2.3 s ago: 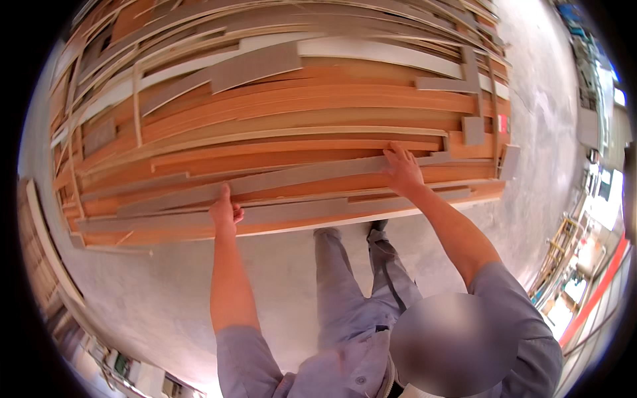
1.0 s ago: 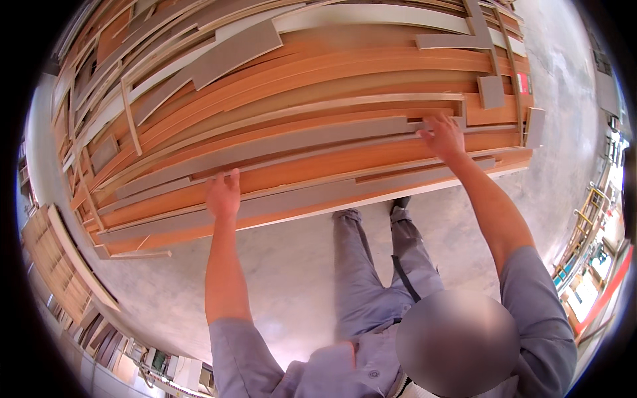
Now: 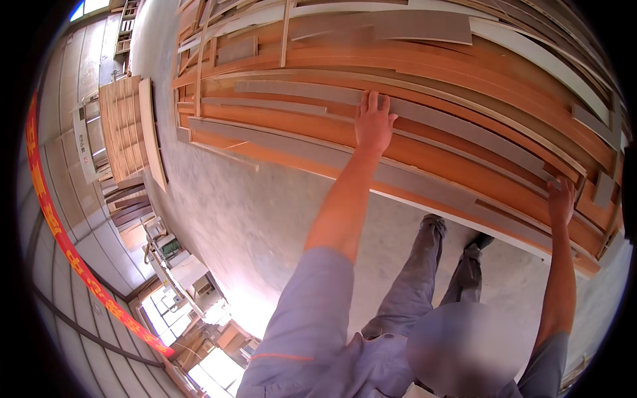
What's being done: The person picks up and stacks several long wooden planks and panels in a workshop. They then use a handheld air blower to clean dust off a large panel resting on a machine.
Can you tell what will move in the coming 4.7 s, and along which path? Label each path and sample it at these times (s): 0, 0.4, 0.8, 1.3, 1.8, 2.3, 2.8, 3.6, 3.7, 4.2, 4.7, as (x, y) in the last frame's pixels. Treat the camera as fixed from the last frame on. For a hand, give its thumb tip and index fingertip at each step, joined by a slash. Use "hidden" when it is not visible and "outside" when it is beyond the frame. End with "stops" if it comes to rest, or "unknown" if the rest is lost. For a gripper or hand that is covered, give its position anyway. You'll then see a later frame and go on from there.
long grey laminated wood strip: (408, 109) (411, 117) (444, 123) (444, 123) hidden hidden hidden hidden hidden hidden hidden
left hand: (394, 117)/(386, 100) (393, 123)/(386, 108) (421, 234)/(422, 213) (442, 291)/(435, 278) (547, 300)/(545, 289) unknown
right hand: (554, 186)/(560, 180) (554, 188)/(561, 179) (509, 274)/(517, 263) (499, 337)/(504, 329) (515, 366)/(516, 363) (492, 359)/(491, 357) (535, 397)/(536, 390) outside unknown

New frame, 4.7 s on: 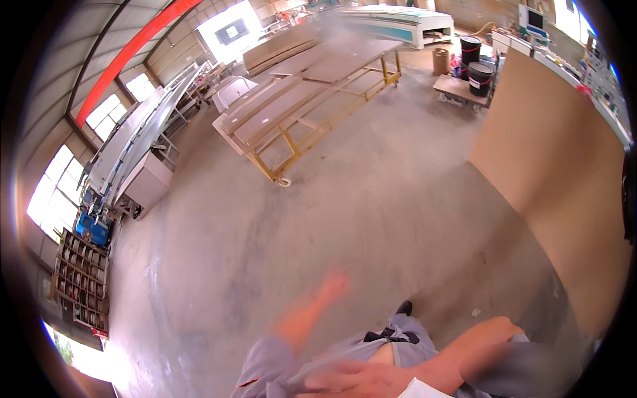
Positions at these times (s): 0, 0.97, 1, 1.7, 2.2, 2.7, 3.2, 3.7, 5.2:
left hand: (349, 284)/(346, 278) (395, 117)/(394, 117) (394, 119)/(392, 117) (400, 85)/(397, 89) (409, 63)/(406, 65) (416, 41)/(415, 44) (407, 38)/(406, 39) (395, 35)/(395, 37) (342, 24)/(342, 25)
right hand: outside (424, 44)/(419, 42) (425, 43)/(420, 40) (417, 9)/(414, 11) (420, 7)/(417, 9) (420, 14)/(420, 15) (409, 20)/(409, 22) (395, 23)/(396, 25) (344, 21)/(344, 21)

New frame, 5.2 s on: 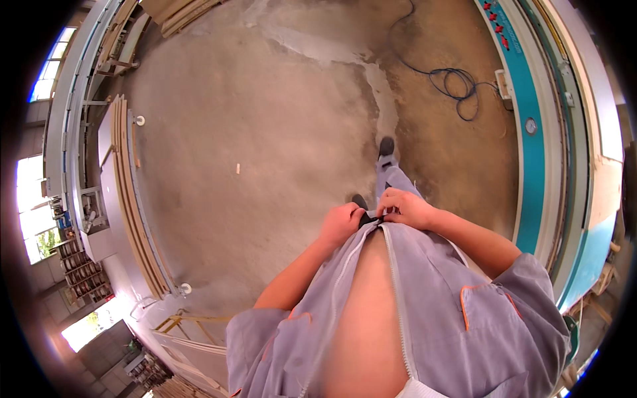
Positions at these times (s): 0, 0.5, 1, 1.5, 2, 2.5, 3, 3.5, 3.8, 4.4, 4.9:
left hand: (361, 211)/(357, 214) (340, 79)/(336, 89) (327, 2)/(324, 10) outside outside outside outside outside outside outside outside
right hand: (385, 221)/(382, 217) (356, 69)/(364, 74) outside outside outside outside outside outside outside outside outside

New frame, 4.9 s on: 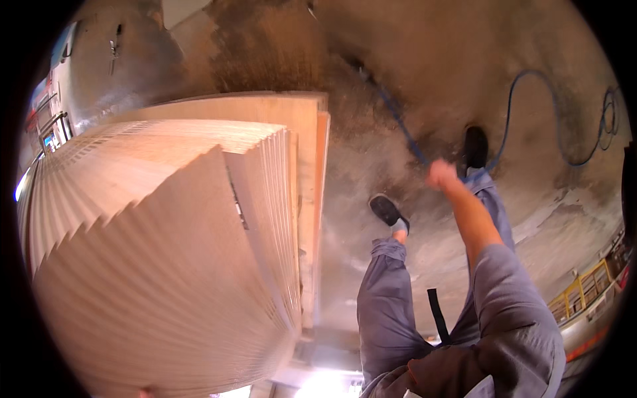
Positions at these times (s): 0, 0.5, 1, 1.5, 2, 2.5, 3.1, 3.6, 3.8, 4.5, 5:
black air blow gun with blue hose: (354, 65) (520, 282) hidden hidden hidden hidden hidden hidden hidden hidden hidden
left hand: (152, 382)/(124, 365) outside/(274, 370) unknown
right hand: (430, 180)/(433, 172) (495, 381)/(493, 348) unknown

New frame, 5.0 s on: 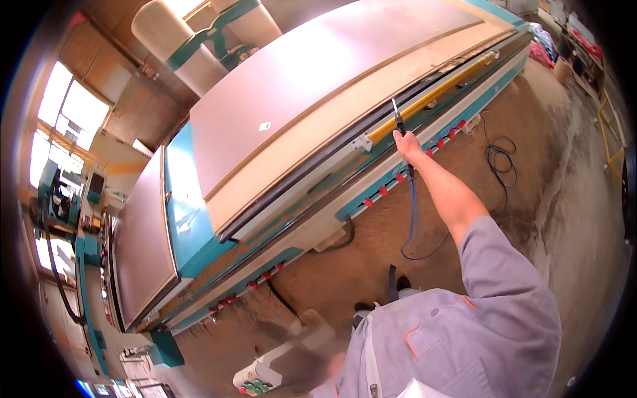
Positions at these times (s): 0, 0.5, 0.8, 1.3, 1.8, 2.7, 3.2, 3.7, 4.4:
black air blow gun with blue hose: (400, 122) (392, 103) (431, 78) (454, 93) (448, 72) (469, 45) (498, 50) (521, 48) (501, 32)
left hand: (338, 350)/(342, 349) (345, 300)/(345, 303) (343, 258)/(342, 261) (358, 213)/(356, 216) (391, 199)/(391, 203) (454, 120)/(450, 123) (463, 135)/(460, 141) (479, 122)/(474, 127) (485, 35)/(482, 32)
right hand: (392, 134)/(400, 140) (392, 112)/(400, 115) (426, 82)/(431, 91) (453, 99)/(453, 107) (453, 77)/(454, 84) (470, 47)/(475, 53) (499, 52)/(500, 60) (521, 51)/(521, 57) (505, 32)/(504, 39)

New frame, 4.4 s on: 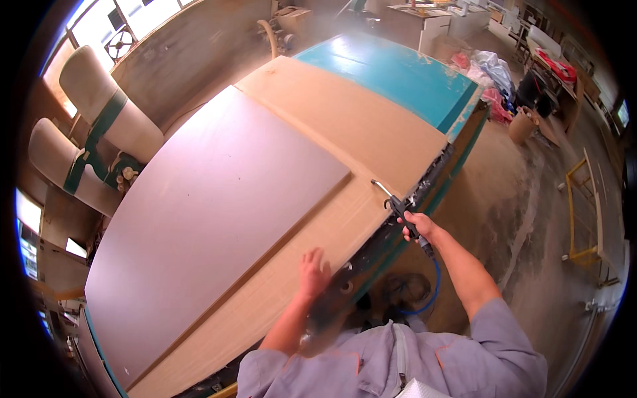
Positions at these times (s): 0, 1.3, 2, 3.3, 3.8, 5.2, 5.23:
black air blow gun with blue hose: (397, 207) (262, 101) (279, 95) (350, 135) (238, 228) (377, 188) (371, 180)
left hand: (327, 263)/(323, 252) (293, 209)/(278, 209) (291, 209)/(276, 206) (324, 287)/(307, 281) (387, 370)/(386, 371) (370, 345)/(373, 344) (372, 347)/(376, 345)
right hand: (405, 211)/(401, 222) (260, 101)/(263, 106) (278, 100)/(283, 107) (352, 147)/(358, 156) (248, 236)/(258, 233) (394, 192)/(394, 191) (385, 186)/(386, 188)

